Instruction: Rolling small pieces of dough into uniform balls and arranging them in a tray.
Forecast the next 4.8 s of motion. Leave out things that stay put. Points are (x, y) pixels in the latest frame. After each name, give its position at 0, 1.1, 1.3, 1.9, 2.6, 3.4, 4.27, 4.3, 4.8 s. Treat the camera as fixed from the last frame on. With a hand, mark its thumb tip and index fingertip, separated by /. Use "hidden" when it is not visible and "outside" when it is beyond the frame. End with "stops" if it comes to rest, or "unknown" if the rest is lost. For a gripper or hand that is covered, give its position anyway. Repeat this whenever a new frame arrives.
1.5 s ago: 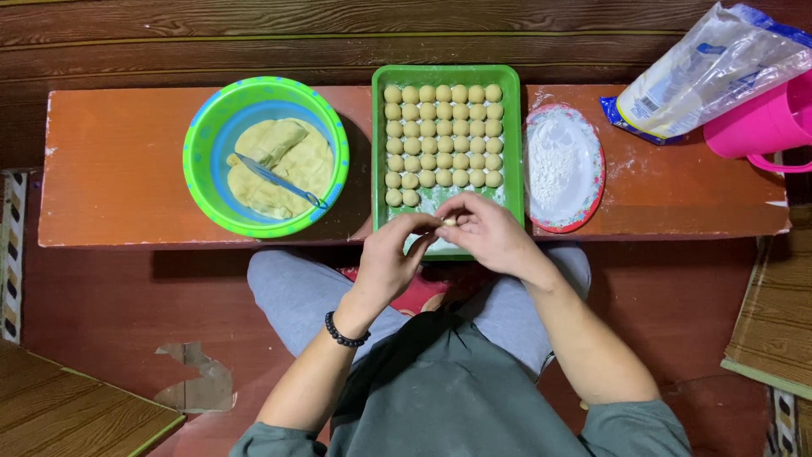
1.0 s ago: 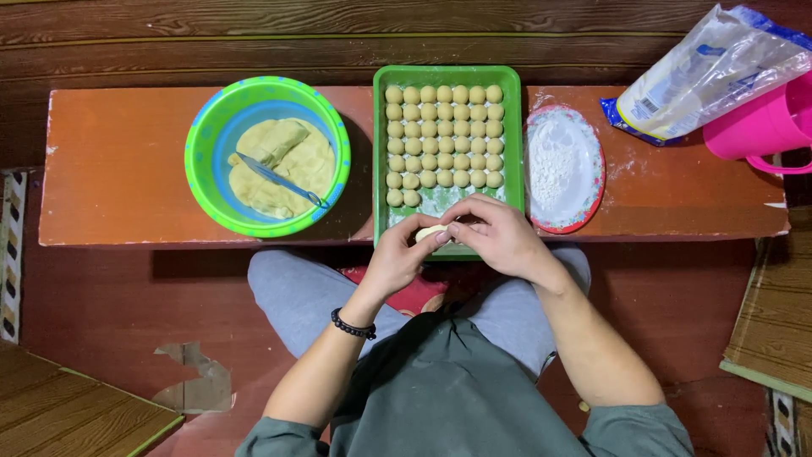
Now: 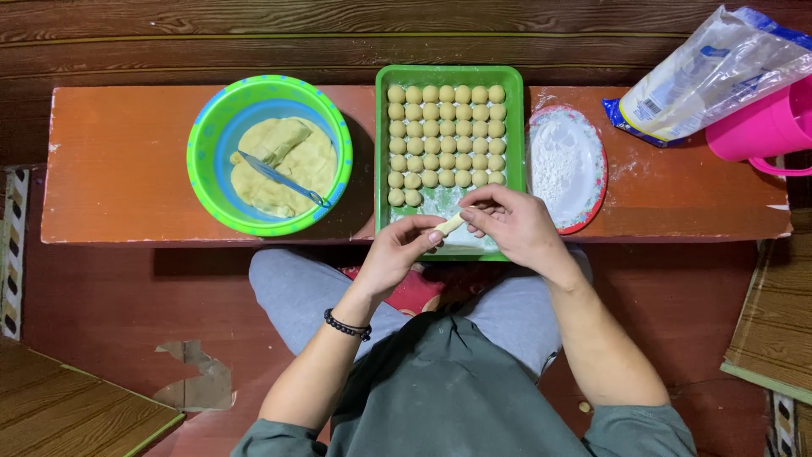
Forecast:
small piece of pale yellow dough: (449, 225) (437, 231) (432, 233) (429, 234) (429, 226) (444, 222) (431, 248) (432, 243) (444, 233)
left hand: (438, 237)/(438, 222) (437, 235)/(445, 217) (427, 232)/(434, 219) (427, 236)/(430, 224) (410, 223)/(418, 209) (437, 237)/(437, 227) (434, 231)/(445, 212) (429, 228)/(448, 215) (451, 247)/(452, 219)
right hand: (470, 216)/(465, 201) (440, 244)/(438, 223) (439, 245)/(434, 234) (439, 240)/(431, 236) (456, 238)/(442, 230) (453, 228)/(446, 209) (439, 247)/(426, 223) (440, 244)/(427, 223) (451, 230)/(446, 216)

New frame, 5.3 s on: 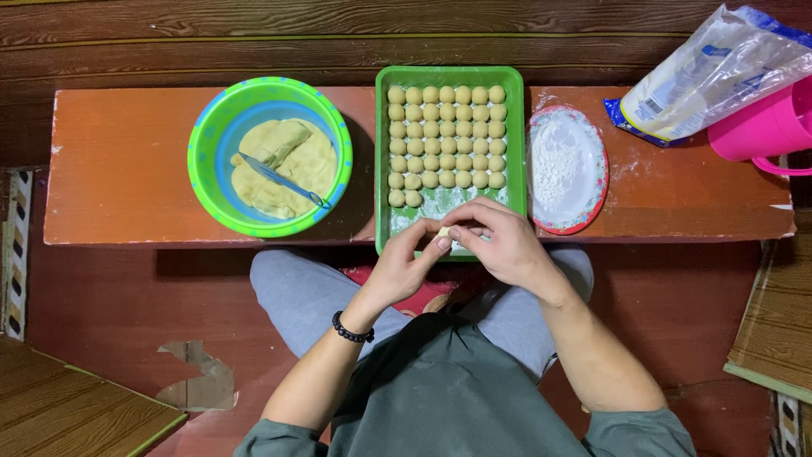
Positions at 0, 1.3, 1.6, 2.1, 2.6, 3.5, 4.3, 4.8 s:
small piece of pale yellow dough: (444, 234) (451, 216) (446, 213) (439, 215) (447, 215) (447, 218) (447, 208) (456, 207)
left hand: (449, 243)/(453, 235) (429, 232)/(433, 215) (421, 226)/(423, 210) (440, 229)/(430, 210) (436, 216)/(427, 187) (446, 230)/(447, 212) (430, 226)/(424, 209) (434, 241)/(434, 220)
right hand: (456, 230)/(445, 219) (481, 204)/(472, 190) (482, 200)/(479, 185) (451, 220)/(449, 203) (461, 219)/(453, 197) (464, 212)/(457, 196) (481, 200)/(473, 185) (491, 187)/(485, 173)

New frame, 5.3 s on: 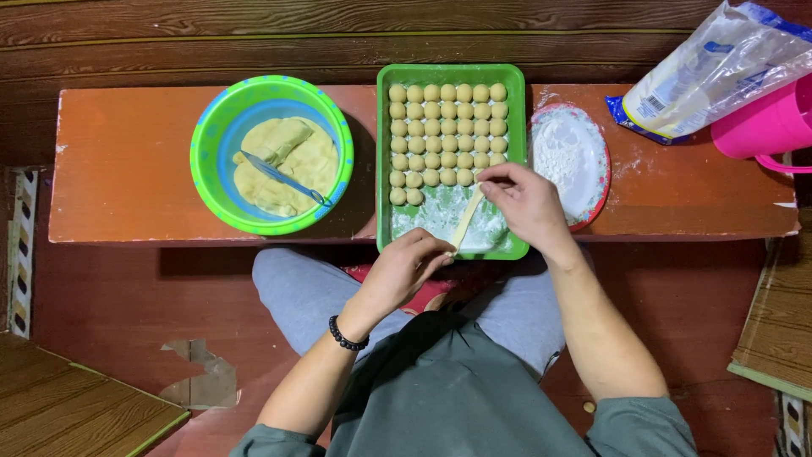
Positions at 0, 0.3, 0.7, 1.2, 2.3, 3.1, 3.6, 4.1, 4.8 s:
small piece of pale yellow dough: (467, 217) (449, 223) (450, 223) (449, 223) (455, 218) (449, 209) (448, 209) (444, 214) (442, 222)
left hand: (448, 258)/(452, 249) (449, 233)/(452, 219) (446, 227)/(444, 221) (444, 231)/(453, 219) (444, 237)/(443, 220) (427, 230)/(427, 212) (433, 228)/(430, 206) (446, 230)/(439, 208) (453, 230)/(453, 225)
right hand: (486, 190)/(480, 177) (462, 213)/(454, 202) (456, 230)/(445, 211) (456, 221)/(448, 206) (468, 217)/(461, 200) (477, 206)/(471, 184) (472, 202)/(469, 183) (447, 222)/(444, 200) (457, 220)/(446, 203)

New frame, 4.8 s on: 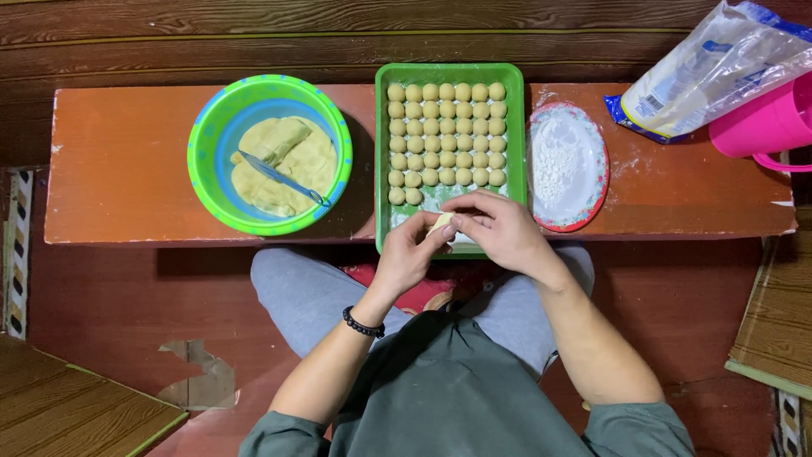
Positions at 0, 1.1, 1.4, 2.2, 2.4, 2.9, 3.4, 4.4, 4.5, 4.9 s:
small piece of pale yellow dough: (441, 222) (451, 218) (452, 213) (453, 214) (452, 216) (454, 220) (456, 214) (461, 215) (467, 215) (445, 215)
left hand: (453, 230)/(452, 224) (440, 235)/(443, 219) (440, 239)/(441, 218) (447, 234)/(456, 218) (456, 232)/(446, 213) (447, 222)/(447, 206) (457, 229)/(455, 215) (452, 242)/(452, 225) (459, 249)/(460, 232) (433, 226)/(442, 211)
right hand: (457, 220)/(446, 202) (474, 203)/(470, 188) (479, 200)/(474, 183) (464, 209)/(459, 188) (463, 214)/(456, 195) (458, 220)/(452, 201) (457, 216)/(454, 201) (470, 196)/(473, 179) (472, 187)/(476, 172) (437, 241)/(442, 229)

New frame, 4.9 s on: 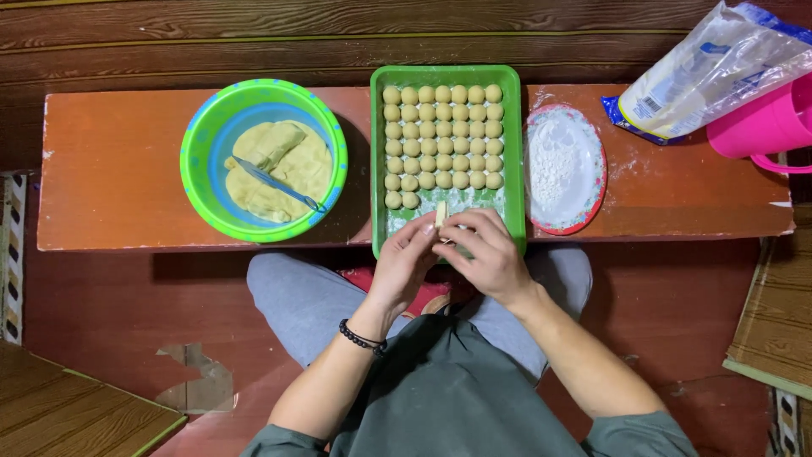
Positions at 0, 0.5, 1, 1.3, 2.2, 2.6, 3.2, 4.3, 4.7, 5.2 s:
small piece of pale yellow dough: (440, 217) (451, 228) (463, 234) (459, 241) hidden hidden hidden (424, 234) (427, 230) (432, 224)
left hand: (428, 227)/(437, 212) (450, 247)/(440, 210) (455, 249)/(458, 229) (449, 249)/(443, 229) (389, 196)/(451, 187) (402, 181)/(440, 144) (408, 157)/(456, 139) (387, 153)/(433, 130) (422, 177)/(480, 178) (411, 176)/(449, 164)
right hand: (433, 244)/(437, 231) (458, 221)/(454, 204) (484, 218)/(464, 209) (456, 251)/(448, 224) (395, 241)/(399, 160) (394, 258)/(400, 170) (420, 246)/(429, 166) (393, 237)/(413, 163) (440, 184)/(451, 113) (419, 233)/(418, 154)

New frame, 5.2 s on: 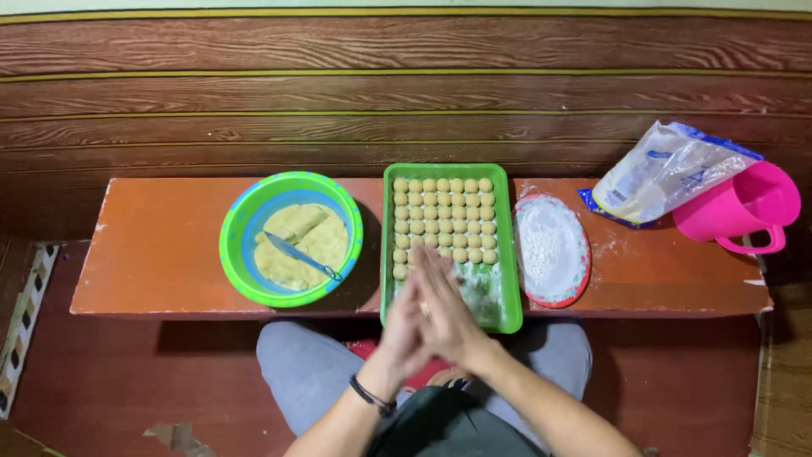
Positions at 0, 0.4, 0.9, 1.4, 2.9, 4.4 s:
small piece of pale yellow dough: (424, 307) hidden hidden hidden (436, 274) hidden
left hand: (406, 265)/(440, 256) (414, 273)/(449, 268) (401, 263)/(442, 250) (398, 263)/(431, 248) (425, 262)/(451, 263) (433, 280)/(460, 276)
right hand: (412, 313)/(413, 247) (422, 288)/(430, 231) (422, 276)/(430, 233) (399, 311)/(397, 267) (446, 279)/(439, 245) (434, 268)/(443, 219)

